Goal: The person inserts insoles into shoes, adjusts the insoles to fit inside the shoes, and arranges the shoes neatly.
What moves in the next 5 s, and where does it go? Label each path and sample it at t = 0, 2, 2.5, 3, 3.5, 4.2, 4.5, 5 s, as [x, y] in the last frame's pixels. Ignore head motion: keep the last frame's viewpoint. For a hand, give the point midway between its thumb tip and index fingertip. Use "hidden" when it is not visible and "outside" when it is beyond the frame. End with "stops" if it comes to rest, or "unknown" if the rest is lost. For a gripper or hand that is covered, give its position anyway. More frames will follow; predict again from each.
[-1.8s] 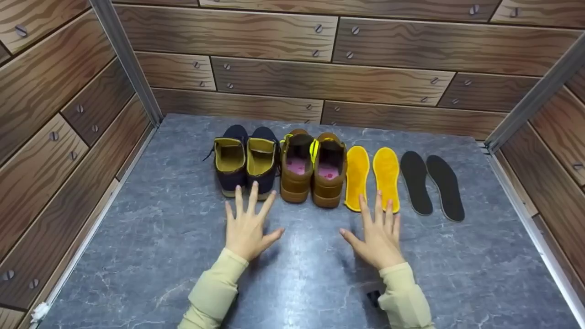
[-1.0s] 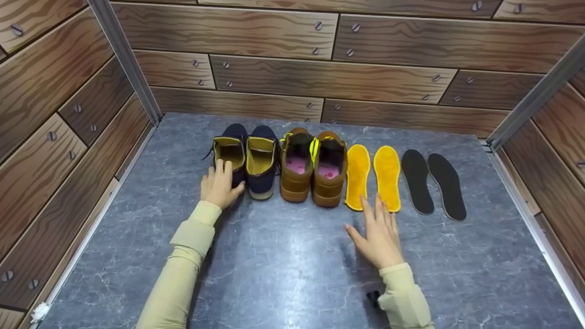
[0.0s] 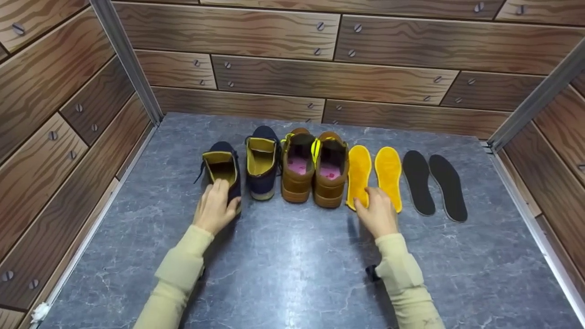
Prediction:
navy shoe with yellow lining: [221, 175] [324, 274] [327, 271] [325, 276] stops
yellow insole: [358, 177] [359, 177] [359, 180] [367, 179] [371, 176] [331, 238] [334, 246] [342, 254]
left hand: [245, 198] [334, 327] [336, 323] [318, 301] [307, 226] [325, 213] [329, 218] [334, 225]
right hand: [366, 198] [363, 186] [366, 188] [371, 191] [377, 192] [339, 247] [344, 242] [348, 239]

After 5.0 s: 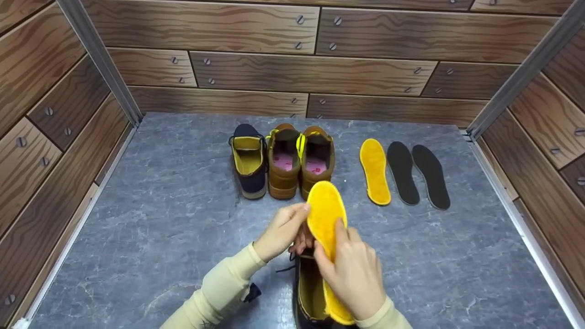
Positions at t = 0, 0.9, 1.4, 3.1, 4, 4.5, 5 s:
navy shoe with yellow lining: [311, 273] [317, 273] [317, 266] [309, 260] stops
yellow insole: [330, 248] [350, 259] [347, 262] hidden [311, 289] [308, 290] [308, 264]
left hand: [322, 219] [333, 247] [334, 229] [324, 217] stops
right hand: [336, 233] [354, 255] [352, 259] unknown

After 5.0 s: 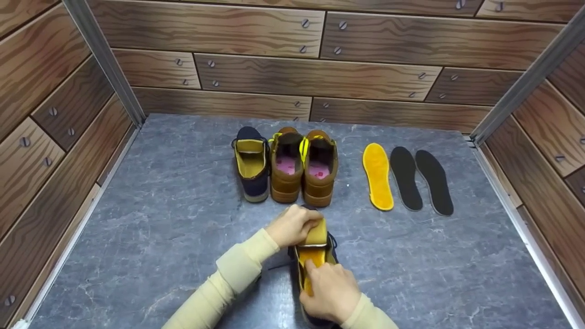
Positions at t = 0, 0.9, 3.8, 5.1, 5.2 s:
navy shoe with yellow lining: [313, 261] [313, 262] [312, 264] [267, 258] [255, 255]
yellow insole: [310, 270] [308, 264] [310, 280] [268, 280] [255, 275]
left hand: [328, 224] [327, 226] [327, 236] [257, 247] [245, 246]
right hand: [314, 283] [318, 281] [313, 276] [287, 244] [275, 241]

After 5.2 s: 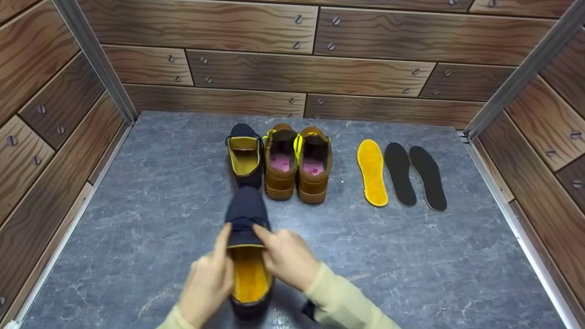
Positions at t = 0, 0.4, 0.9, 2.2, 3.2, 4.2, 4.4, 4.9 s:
navy shoe with yellow lining: [249, 252] [219, 231] [201, 222] [201, 191] stops
navy shoe with yellow lining: [245, 159] [245, 159] [245, 159] [245, 159] [244, 154] [241, 154] [239, 160] [243, 171]
yellow insole: [250, 272] [215, 250] [199, 241] [198, 198] stops
left hand: [239, 243] [209, 223] [192, 216] [199, 180] [253, 183] [250, 190] [250, 197] [253, 222]
right hand: [269, 238] [237, 227] [220, 217] [220, 183] [263, 176] [261, 182] [262, 189] [270, 211]

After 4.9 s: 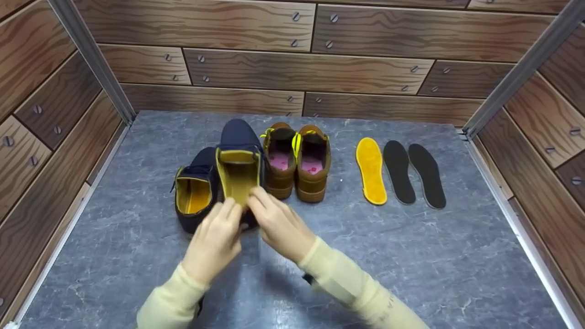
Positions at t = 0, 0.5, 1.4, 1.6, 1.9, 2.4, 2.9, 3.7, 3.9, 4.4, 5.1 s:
navy shoe with yellow lining: [240, 170] [274, 218] [295, 245] [295, 245] [295, 246] [295, 247] [295, 247] [293, 251] stops
left hand: [251, 222] [272, 281] [294, 296] [297, 296] [301, 301] [305, 300] [304, 301] [305, 301] [304, 301] [300, 271] [294, 236]
right hand: [269, 210] [297, 269] [314, 290] [314, 290] [322, 265] [374, 180] stops

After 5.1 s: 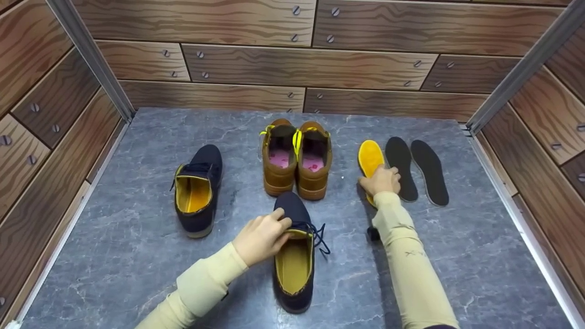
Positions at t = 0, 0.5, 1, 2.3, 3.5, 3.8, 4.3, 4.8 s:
yellow insole: [372, 171] [375, 173] [376, 168] [374, 150] [322, 244] [309, 270] [299, 279] [294, 273]
left hand: [295, 235] [296, 234] [296, 235] [302, 218] [294, 229] [293, 228] [296, 227] [299, 228]
right hand: [376, 179] [376, 180] [380, 182] [379, 166] [329, 253] [317, 283] [308, 306] [299, 298]

